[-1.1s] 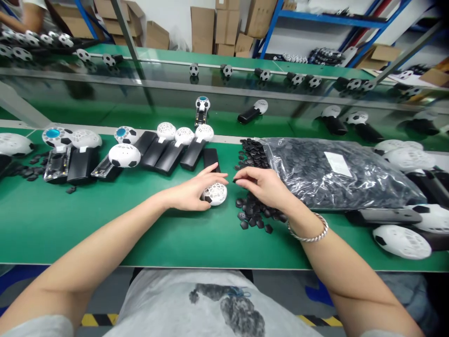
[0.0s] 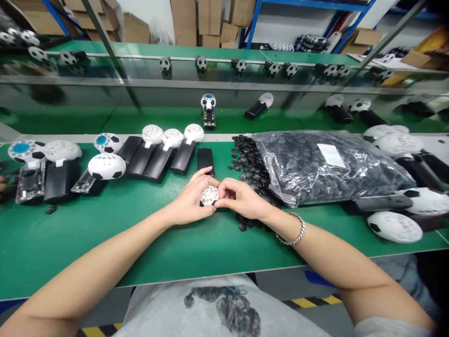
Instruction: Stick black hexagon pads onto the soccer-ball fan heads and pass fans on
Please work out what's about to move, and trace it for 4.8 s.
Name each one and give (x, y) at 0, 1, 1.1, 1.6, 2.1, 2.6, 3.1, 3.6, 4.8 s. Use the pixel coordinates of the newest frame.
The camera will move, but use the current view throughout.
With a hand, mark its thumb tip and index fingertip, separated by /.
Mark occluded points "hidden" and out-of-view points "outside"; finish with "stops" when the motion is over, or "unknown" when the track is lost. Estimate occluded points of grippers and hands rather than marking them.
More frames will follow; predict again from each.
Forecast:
soccer-ball fan with black handle: (208, 191) (216, 192) (216, 193) (204, 182) (201, 184) (200, 183) (203, 90) (260, 112) (260, 112)
soccer-ball fan with black handle: (191, 139) (191, 139) (191, 139) (191, 139) (191, 139) (191, 139) (191, 139) (198, 145) (205, 179)
black hexagon pad: hidden hidden hidden (237, 171) (210, 193) (208, 192) hidden hidden hidden
left hand: (213, 206)/(222, 191) (221, 214)/(222, 192) (222, 215)/(220, 191) (197, 202)/(207, 178) (203, 202)/(209, 181) (208, 197)/(209, 182) (203, 112)/(199, 98) (206, 154)/(205, 135) (211, 191)/(213, 163)
right hand: (213, 205)/(223, 200) (224, 180)/(227, 180) (231, 171)/(230, 171) (242, 172)/(235, 170) (213, 194)/(211, 196) (208, 193)/(212, 192) (237, 170)/(235, 162) (240, 171)/(238, 171) (221, 185)/(216, 187)

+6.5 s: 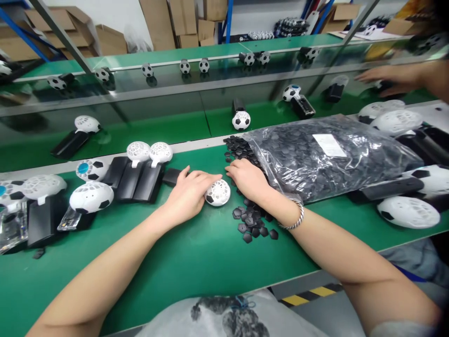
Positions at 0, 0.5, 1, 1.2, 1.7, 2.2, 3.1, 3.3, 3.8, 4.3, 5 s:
soccer-ball fan with black handle: (214, 192) (210, 186) (210, 186) (212, 186) (212, 186) (216, 187) (209, 188) (209, 188) (209, 186) (209, 186) (206, 182)
black hexagon pad: hidden (227, 185) (222, 196) (222, 195) (219, 194) (216, 200) hidden hidden hidden hidden hidden
black hexagon pad: hidden hidden hidden hidden hidden (235, 183) (222, 193) (224, 191) (217, 196) (217, 195) (211, 194)
left hand: (199, 193)/(221, 179) (199, 185)/(219, 172) (223, 204)/(217, 172) (224, 201)/(218, 174) (220, 198)/(219, 174) (220, 205)/(226, 178) (210, 203)/(223, 182) (211, 203)/(223, 180) (219, 203)/(222, 180) (218, 200)/(221, 183) (216, 200)/(210, 175)
right hand: (230, 173)/(227, 171) (230, 185)/(228, 183) (223, 196)/(221, 195) (220, 197)/(221, 181) (219, 195)/(217, 176) (241, 192)/(238, 193) (225, 194)/(221, 195) (229, 193)/(224, 195) (222, 195)/(219, 197) (219, 195)/(222, 190) (233, 196)/(228, 193)

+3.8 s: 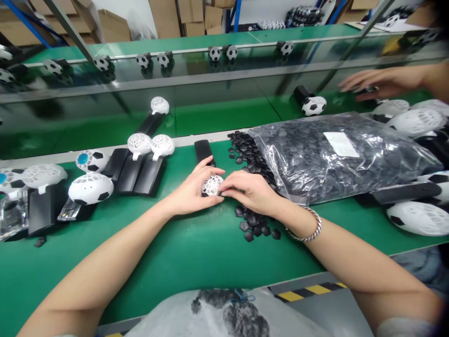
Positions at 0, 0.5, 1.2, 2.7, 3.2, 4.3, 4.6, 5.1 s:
left hand: (221, 200)/(225, 177) (220, 197)/(224, 180) (218, 197)/(213, 171) (220, 203)/(224, 180) (221, 197)/(222, 178) stops
right hand: (224, 192)/(221, 194) (222, 192)/(224, 186) (235, 193)/(231, 190) (228, 190)/(218, 197) (223, 191)/(224, 191) (224, 195)/(221, 198) (232, 192)/(227, 196) (225, 195)/(224, 197)

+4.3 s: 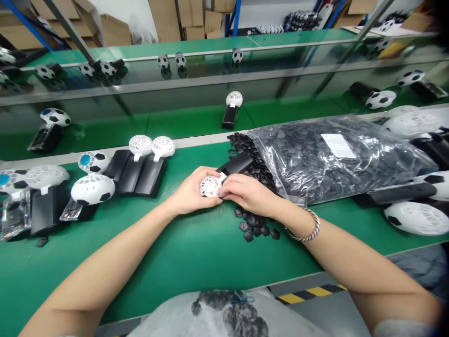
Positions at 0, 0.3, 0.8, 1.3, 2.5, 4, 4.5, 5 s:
soccer-ball fan with black handle: (213, 184) (214, 184) (213, 185) (213, 184) (186, 112) (246, 109) stops
soccer-ball fan with black handle: (159, 154) (159, 154) (159, 154) (159, 154) (159, 154) (208, 184) (215, 189) (213, 183)
black hexagon pad: hidden hidden hidden hidden (235, 180) (218, 191) (220, 197) (204, 189)
left hand: (220, 201)/(220, 178) (221, 204)/(221, 178) (221, 204)/(222, 178) (220, 198)/(222, 179) (198, 117)/(188, 107) (219, 196)/(214, 171) (214, 198)/(216, 172) (195, 183)/(220, 172)
right hand: (224, 196)/(222, 198) (233, 192)/(227, 196) (225, 195)/(224, 198) (223, 191)/(223, 193) (240, 180)/(237, 175) (221, 191)/(217, 184) (231, 176)/(229, 174) (232, 183)/(235, 183)

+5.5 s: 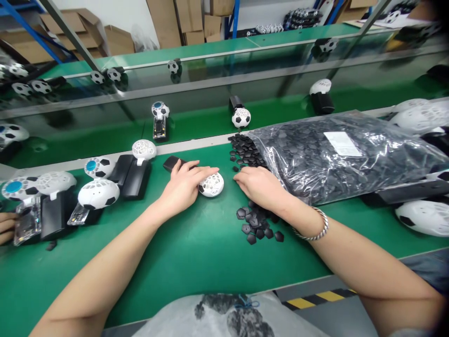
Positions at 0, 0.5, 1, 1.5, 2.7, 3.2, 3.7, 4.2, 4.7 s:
soccer-ball fan with black handle: (208, 183) (205, 183) (202, 181) (202, 180) (198, 180) (199, 180) (200, 180) (198, 185) (193, 177)
black hexagon pad: hidden hidden (220, 180) (212, 189) (197, 192) hidden hidden hidden hidden
black hexagon pad: hidden hidden hidden hidden (220, 177) (209, 190) (209, 191) (206, 197) hidden
left hand: (190, 184)/(217, 171) (187, 183)/(214, 170) (204, 196)/(211, 166) (213, 196)/(211, 167) (206, 198)/(213, 173) (211, 197)/(214, 176) (208, 195)/(213, 177) (211, 202)/(211, 181) (198, 194)/(205, 170)
right hand: (240, 180)/(237, 181) (238, 171)/(237, 173) (222, 180)/(218, 178) (216, 187)/(212, 190) (224, 177)/(217, 174) (212, 190)/(210, 191) (209, 191)/(211, 185) (236, 153)/(235, 154) (233, 157)/(237, 155)

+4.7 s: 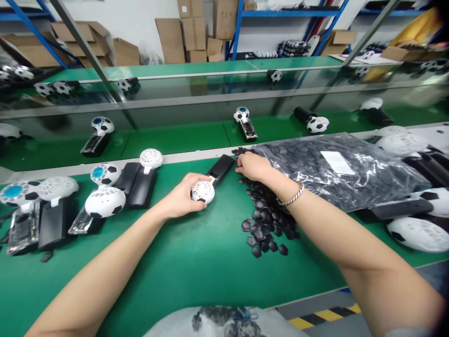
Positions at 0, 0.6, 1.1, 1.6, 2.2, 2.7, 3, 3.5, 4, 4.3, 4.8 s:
soccer-ball fan with black handle: (206, 188) (204, 190) (204, 192) (206, 189) (201, 110) (214, 119) stops
soccer-ball fan with black handle: (100, 131) (100, 131) (100, 131) (100, 131) (100, 131) (140, 106) (171, 87) (214, 193) (212, 193) (213, 191) (215, 189)
black hexagon pad: hidden hidden hidden hidden hidden hidden (233, 180) (228, 182) (220, 200) (218, 199) (217, 199)
left hand: (205, 205)/(212, 181) (206, 207)/(211, 185) (213, 207)/(213, 189) (210, 199)/(215, 183) (187, 121)/(181, 121) unknown
right hand: (237, 170)/(240, 167) (217, 198)/(214, 199) (213, 200)/(215, 201) (219, 192)/(219, 186) (246, 178)/(244, 178) (243, 178)/(241, 182) (237, 182)/(233, 184) (231, 185)/(225, 182) (222, 201)/(222, 201) (220, 199)/(218, 185) (217, 200)/(217, 183)

